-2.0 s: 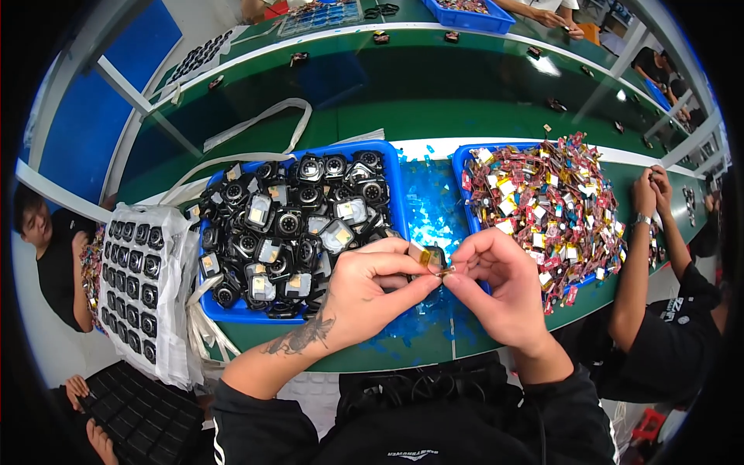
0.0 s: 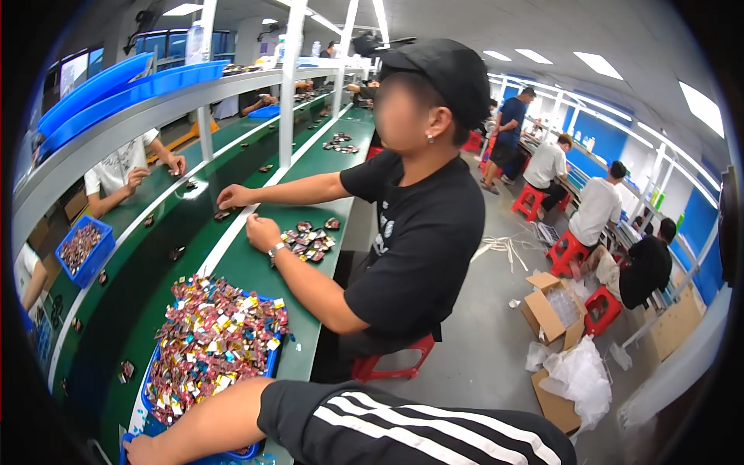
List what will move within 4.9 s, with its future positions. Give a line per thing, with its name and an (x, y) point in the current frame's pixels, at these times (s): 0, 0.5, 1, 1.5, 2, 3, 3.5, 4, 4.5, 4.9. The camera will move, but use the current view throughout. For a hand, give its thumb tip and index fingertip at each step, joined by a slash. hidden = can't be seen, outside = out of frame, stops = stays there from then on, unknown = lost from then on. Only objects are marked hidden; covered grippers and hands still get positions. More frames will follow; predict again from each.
red circuit board with battery: hidden hidden hidden hidden hidden (180, 355) (166, 341) outside outside outside

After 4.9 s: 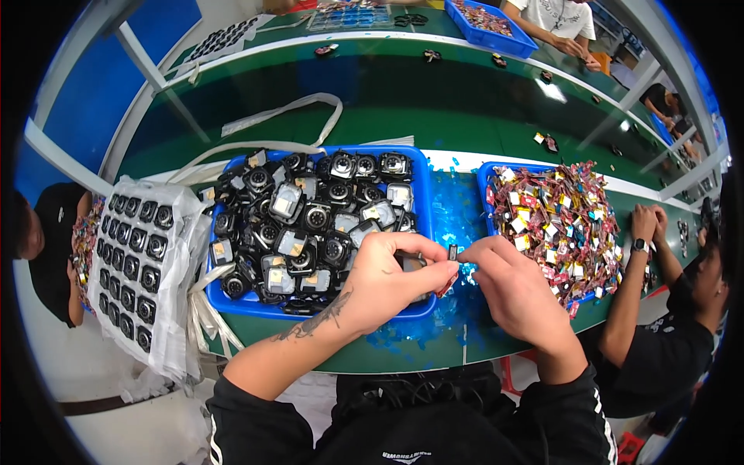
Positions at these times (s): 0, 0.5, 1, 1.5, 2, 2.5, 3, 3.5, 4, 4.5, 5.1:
black smartwatch case: (412, 262) (431, 280) (417, 234) (465, 251) (469, 253) (474, 259) (459, 233) (464, 259) (460, 257) (463, 254) (442, 234)
red circuit board with battery: (451, 267) (463, 304) (474, 287) (476, 267) (466, 280) (470, 285) (477, 261) (483, 279) (476, 274) (470, 271) (442, 247)
left hand: (453, 272)/(448, 273) (462, 296)/(459, 299) (421, 235)/(427, 218) (449, 277)/(459, 228) (451, 281)/(465, 235) (448, 285)/(460, 239) (439, 253)/(437, 199) (454, 289)/(469, 262) (449, 280)/(460, 267) (451, 282)/(467, 252) (428, 247)/(422, 210)
right hand: (481, 270)/(475, 258) (472, 292)/(466, 277) (476, 276)/(472, 259) (474, 264)/(476, 251) (471, 271)/(476, 267) (472, 274)/(487, 275) (481, 272)/(486, 247) (484, 277)/(488, 267) (480, 275)/(482, 267) (471, 267)/(485, 249) (465, 223)/(464, 189)

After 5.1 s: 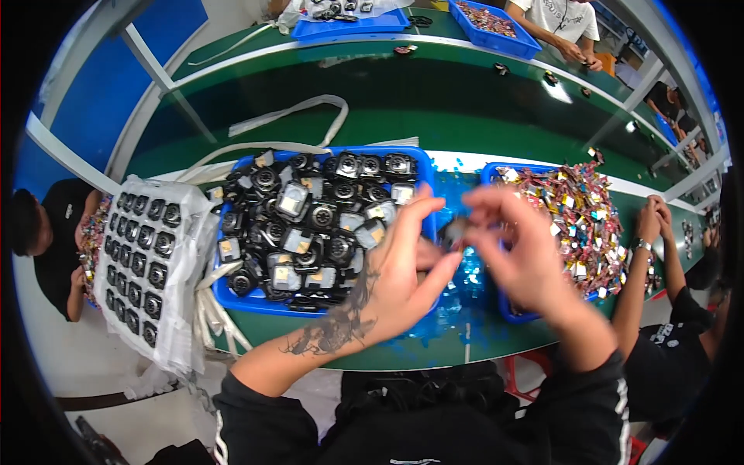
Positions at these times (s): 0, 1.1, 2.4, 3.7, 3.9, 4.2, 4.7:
black smartwatch case: (455, 232) (539, 140) stops
red circuit board with battery: (453, 244) (533, 137) stops
black smartwatch case: hidden (412, 213) (429, 251) (453, 233) (425, 237) (413, 226) (460, 239)
red circuit board with battery: hidden hidden (463, 255) (465, 255) (474, 250) (460, 290) (466, 259)
left hand: (440, 246)/(436, 210) (407, 210)/(418, 199) (454, 274)/(458, 260) (443, 257)/(450, 204) (442, 249)/(436, 200) (419, 218)/(418, 197) (448, 252)/(453, 224)
right hand: (477, 224)/(476, 191) (506, 188)/(512, 182) (477, 256)/(472, 243) (474, 261)/(475, 250) (477, 257)/(479, 248) (473, 282)/(474, 269) (473, 259)/(476, 247)

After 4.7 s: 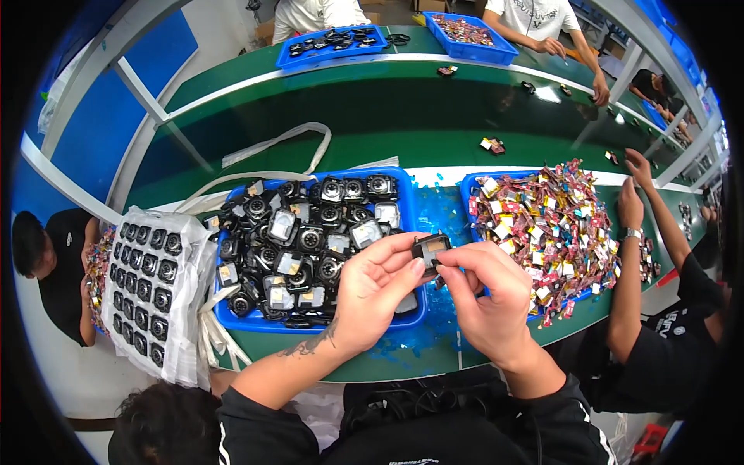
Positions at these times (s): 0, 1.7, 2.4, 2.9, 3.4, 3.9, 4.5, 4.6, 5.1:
black smartwatch case: (432, 251) (436, 250) (430, 263) (439, 257) (438, 258) (443, 149) (495, 150) stops
red circuit board with battery: (439, 270) (449, 279) (442, 285) (437, 267) (437, 262) (434, 146) (494, 145) stops
left hand: (421, 264)/(426, 237) (423, 273)/(440, 243) (432, 287)/(437, 271) (434, 285)/(441, 250) (429, 280)/(431, 235) (351, 276)/(328, 252) (334, 253)/(335, 224) (332, 255)/(333, 232) (398, 267)/(412, 243)
right hand: (447, 269)/(447, 257) (460, 273)/(463, 257) (464, 279)/(465, 273) (454, 272)/(470, 262) (444, 269)/(458, 240) (436, 155)/(445, 136) (504, 195)/(501, 185) (506, 197)/(504, 188) (552, 202)/(551, 183)

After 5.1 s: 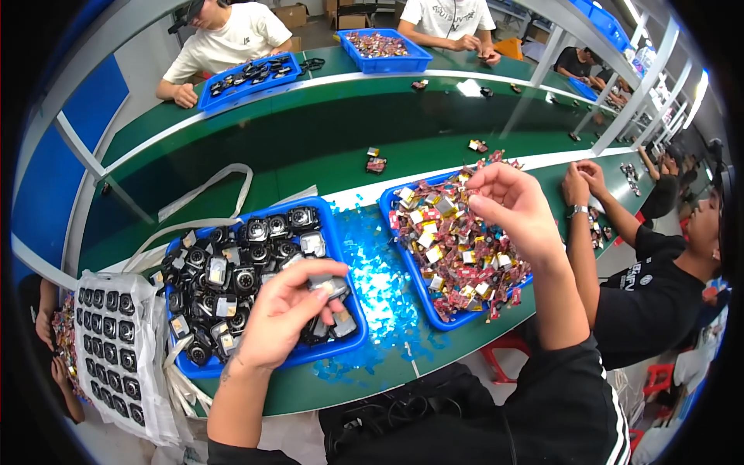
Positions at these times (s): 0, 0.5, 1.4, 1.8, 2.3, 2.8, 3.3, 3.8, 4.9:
black smartwatch case: (329, 286) (367, 336) (334, 298) (339, 295) (316, 295) (311, 273) (327, 285) (337, 270) (347, 271)
red circuit board with battery: (460, 200) (363, 290) (360, 309) (369, 305) (354, 296) hidden hidden hidden (346, 286)
left hand: (326, 292)/(335, 267) (370, 316)/(383, 314) (375, 319)/(368, 304) (374, 316)/(367, 306) (364, 304)/(359, 294) (332, 282)/(317, 246) (327, 275)/(326, 256) (340, 276)/(324, 262) (353, 295)/(355, 257)
right hand: (469, 200)/(466, 181) (387, 277)/(375, 269) (376, 306)/(379, 300) (385, 299)/(388, 304) (389, 288)/(379, 271) (391, 273)/(390, 263) (347, 314)/(346, 314) (358, 275)/(360, 272) (368, 282)/(365, 277)

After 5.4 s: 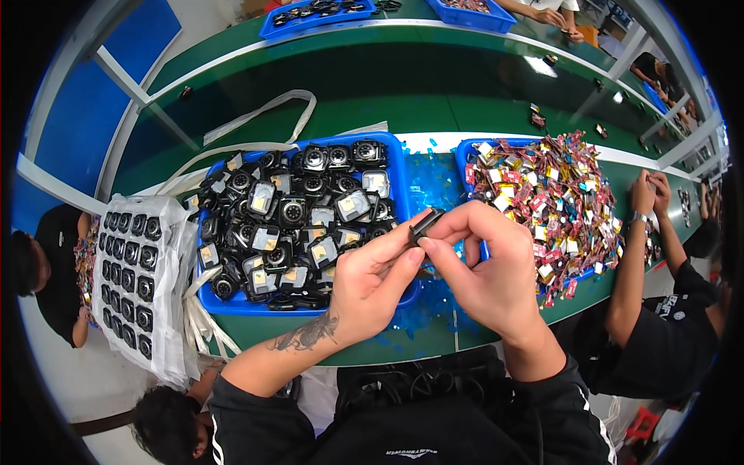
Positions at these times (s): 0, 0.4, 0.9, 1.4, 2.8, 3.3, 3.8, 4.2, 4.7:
black smartwatch case: (425, 226) (412, 204) (431, 232) (447, 241) (442, 111) (455, 100) stops
red circuit board with battery: (423, 244) (429, 239) (447, 263) (458, 263) (434, 107) (452, 96) stops
black smartwatch case: hidden hidden hidden hidden hidden (329, 181) (411, 206) (374, 209) (402, 211)
red circuit board with battery: hidden hidden hidden hidden hidden hidden hidden (545, 179) (440, 253)
left hand: (419, 254)/(425, 213) (402, 227)/(406, 189) (419, 261)/(435, 230) (432, 270)/(443, 241) (362, 221)/(353, 200) (336, 184)/(334, 163) (420, 216)/(419, 185) (404, 241)/(407, 208) (430, 259)/(429, 248)
right hand: (433, 241)/(445, 236) (444, 243)/(466, 221) (453, 251)/(451, 243) (452, 256)/(462, 242) (437, 126)/(444, 109) (489, 174)/(484, 157) (599, 144)/(592, 140) (572, 166)/(558, 159) (449, 238)/(443, 200)

